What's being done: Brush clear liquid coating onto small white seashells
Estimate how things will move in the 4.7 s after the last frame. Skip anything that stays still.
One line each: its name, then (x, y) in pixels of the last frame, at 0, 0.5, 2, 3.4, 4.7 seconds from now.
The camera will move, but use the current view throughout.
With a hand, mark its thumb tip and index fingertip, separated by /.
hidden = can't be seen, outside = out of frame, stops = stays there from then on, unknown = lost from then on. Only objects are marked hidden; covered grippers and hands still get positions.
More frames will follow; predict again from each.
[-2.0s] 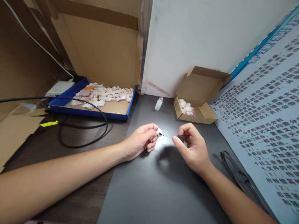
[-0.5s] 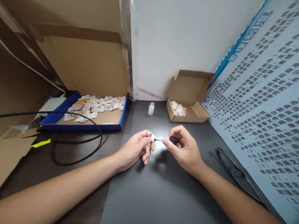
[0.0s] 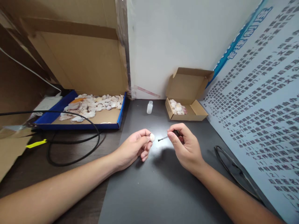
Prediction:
thin brush with black cap handle: (168, 137) (163, 136) stops
right hand: (167, 133)/(167, 136) (164, 136)/(162, 137) stops

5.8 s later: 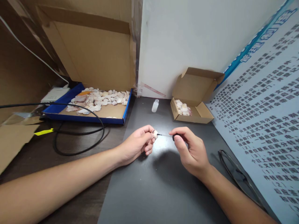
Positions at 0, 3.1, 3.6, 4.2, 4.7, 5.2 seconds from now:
small white seashell: (155, 134) (158, 142) stops
left hand: (157, 136)/(154, 137) (160, 144)/(157, 145) (160, 145)/(156, 145) (159, 144)/(156, 144) (158, 143)/(156, 143) (157, 142)/(155, 144)

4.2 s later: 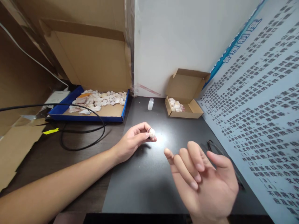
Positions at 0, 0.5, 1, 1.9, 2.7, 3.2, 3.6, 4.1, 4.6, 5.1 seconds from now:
small white seashell: (152, 133) (151, 133) (150, 131) (148, 127) stops
thin brush with black cap handle: hidden hidden hidden (164, 127) (161, 127) (159, 130) (160, 128) (158, 132) (160, 128) (160, 130)
left hand: (153, 134)/(151, 135) (152, 133)/(150, 135) (150, 132)/(149, 135) (149, 128)/(146, 130) (149, 129)/(145, 131) stops
right hand: (214, 151)/(209, 178) (181, 142)/(185, 154) (149, 138)/(155, 135) (171, 127)/(169, 126) (167, 126)/(167, 127) (164, 131)/(164, 128) (164, 130)/(164, 128) (161, 134)/(162, 132) (163, 130)/(164, 128) (164, 132)/(165, 130)

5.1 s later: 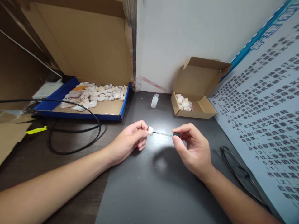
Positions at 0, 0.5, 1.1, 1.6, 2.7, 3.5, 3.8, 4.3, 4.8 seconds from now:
thin brush with black cap handle: (167, 134) (167, 135) (165, 137) (164, 136) (163, 139) (164, 134) (163, 137) (163, 142) (166, 138)
right hand: (171, 137)/(173, 135) (170, 138)/(172, 136) (169, 140)/(171, 138) (166, 142)/(169, 139) (167, 143)/(172, 142) (166, 140)/(170, 139) (166, 143)/(169, 140) (165, 147)/(170, 146) (169, 143)/(174, 143)

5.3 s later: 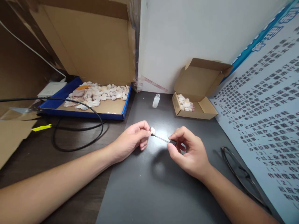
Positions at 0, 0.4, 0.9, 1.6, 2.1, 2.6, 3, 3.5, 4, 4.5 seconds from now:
right hand: (169, 144)/(173, 142) (170, 143)/(173, 142) (170, 142)/(174, 140) (171, 144)/(174, 142) (170, 145)/(174, 143) (169, 145)/(173, 143) (169, 144)/(172, 142) (172, 144)/(176, 143) (170, 143)/(173, 142) (173, 139)/(175, 140)

